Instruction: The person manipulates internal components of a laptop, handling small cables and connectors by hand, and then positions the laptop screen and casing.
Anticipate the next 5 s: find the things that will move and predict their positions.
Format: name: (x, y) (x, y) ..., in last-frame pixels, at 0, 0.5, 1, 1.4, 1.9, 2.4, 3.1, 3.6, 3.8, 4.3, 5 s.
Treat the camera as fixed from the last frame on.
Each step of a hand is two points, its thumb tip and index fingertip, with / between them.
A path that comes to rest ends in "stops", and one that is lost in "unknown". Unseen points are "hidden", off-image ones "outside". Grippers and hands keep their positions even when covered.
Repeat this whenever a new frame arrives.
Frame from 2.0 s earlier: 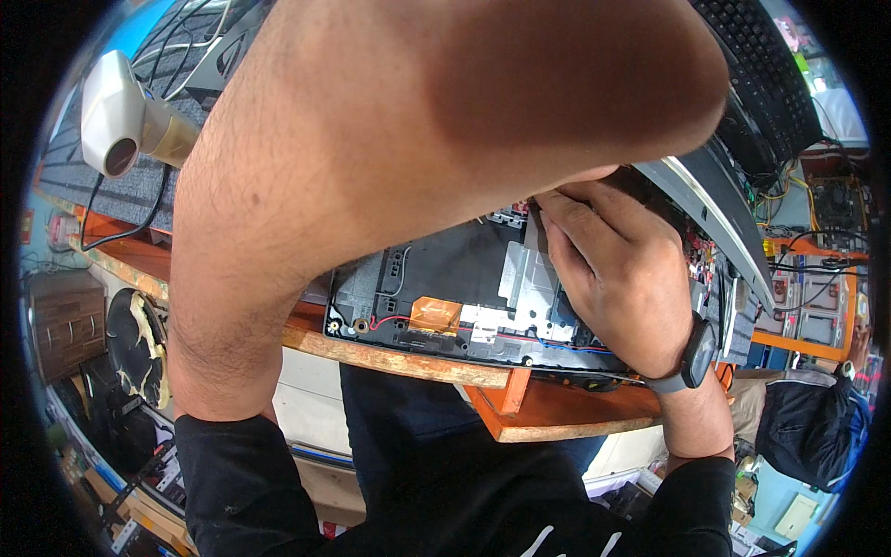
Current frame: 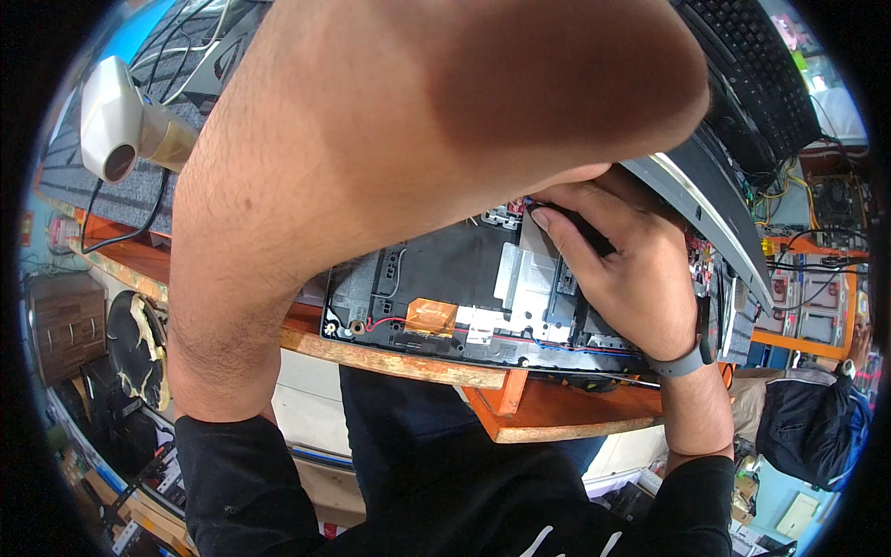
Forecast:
black laptop cover panel with silver trim: hidden hidden hidden (685, 136) (724, 203) (713, 203) (711, 200) (709, 199) (713, 201) (711, 208) (715, 202)
right hand: (554, 222)/(548, 198) (552, 221)/(546, 197) (576, 247)/(568, 213) (750, 375)/(771, 343) (743, 302)/(766, 277) (744, 311)/(765, 290) (685, 291)/(695, 286) (679, 289)/(686, 286) (690, 287)/(693, 276) (707, 308)/(708, 297) (701, 282)/(708, 259)

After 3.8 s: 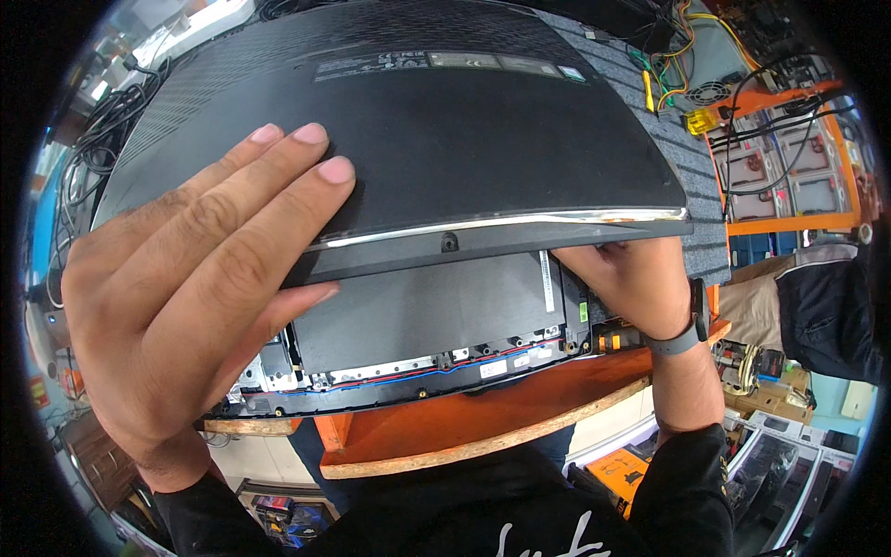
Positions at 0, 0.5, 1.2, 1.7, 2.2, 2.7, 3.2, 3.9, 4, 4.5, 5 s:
black laptop cover panel with silver trim: (397, 118) (440, 122) (436, 109) (421, 113) (418, 110) (415, 110) (415, 113) (383, 100) (378, 92) (405, 68) (438, 60)
left hand: (302, 308)/(322, 173) (287, 305)/(296, 167) (262, 292)/(284, 155) (284, 304)/(296, 161) (270, 301)/(299, 165) (264, 296)/(298, 164) (261, 295)/(296, 171) (314, 311)/(301, 174) (307, 308)/(294, 177) (276, 282)/(276, 164) (269, 282)/(274, 140)
right hand: (552, 235)/(555, 216) (613, 246)/(610, 230) (559, 223)/(555, 184) (539, 231)/(537, 196) (554, 240)/(557, 211) (554, 229)/(551, 201) (548, 233)/(549, 206) (560, 236)/(561, 188) (556, 232)/(552, 191) (524, 206)/(514, 161) (537, 206)/(531, 158)

